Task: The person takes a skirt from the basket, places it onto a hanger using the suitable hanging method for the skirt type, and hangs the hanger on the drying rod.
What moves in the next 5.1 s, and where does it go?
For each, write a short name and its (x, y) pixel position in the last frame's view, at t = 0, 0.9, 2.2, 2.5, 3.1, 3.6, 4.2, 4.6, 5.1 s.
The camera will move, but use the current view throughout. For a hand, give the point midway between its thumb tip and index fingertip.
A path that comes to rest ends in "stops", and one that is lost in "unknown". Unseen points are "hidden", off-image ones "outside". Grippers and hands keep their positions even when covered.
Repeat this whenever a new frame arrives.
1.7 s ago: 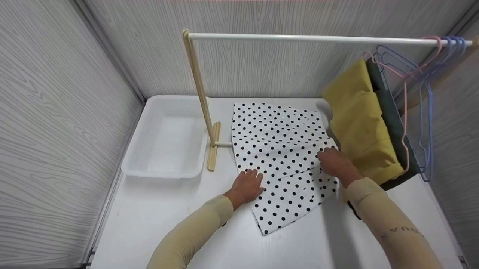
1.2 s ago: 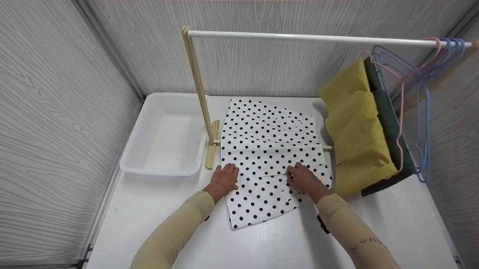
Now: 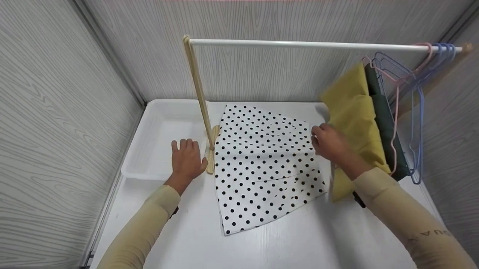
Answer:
blue wire hanger: (413, 106) (414, 106) (400, 113) (373, 122) (322, 140) (273, 170) (248, 185) (269, 158) (303, 149)
left hand: (197, 148) (198, 157) (198, 158) (198, 157) (198, 158) (198, 158) (198, 158) (199, 158) (199, 154)
right hand: (311, 133) (424, 95) (399, 103) (365, 115) (303, 139) (248, 174) (226, 191) (265, 153) (301, 141)

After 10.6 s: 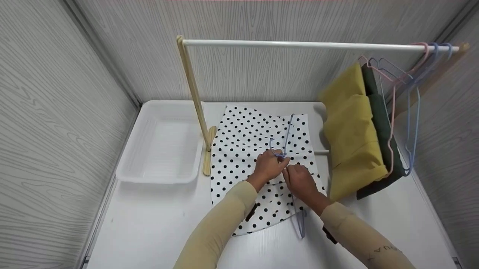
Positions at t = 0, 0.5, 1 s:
right hand: (284, 169) (301, 163) (302, 166)

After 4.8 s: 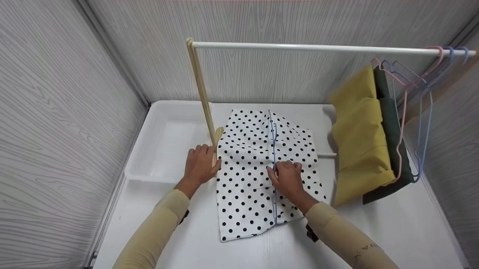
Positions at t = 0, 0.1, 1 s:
left hand: (213, 151) (207, 154) (199, 160)

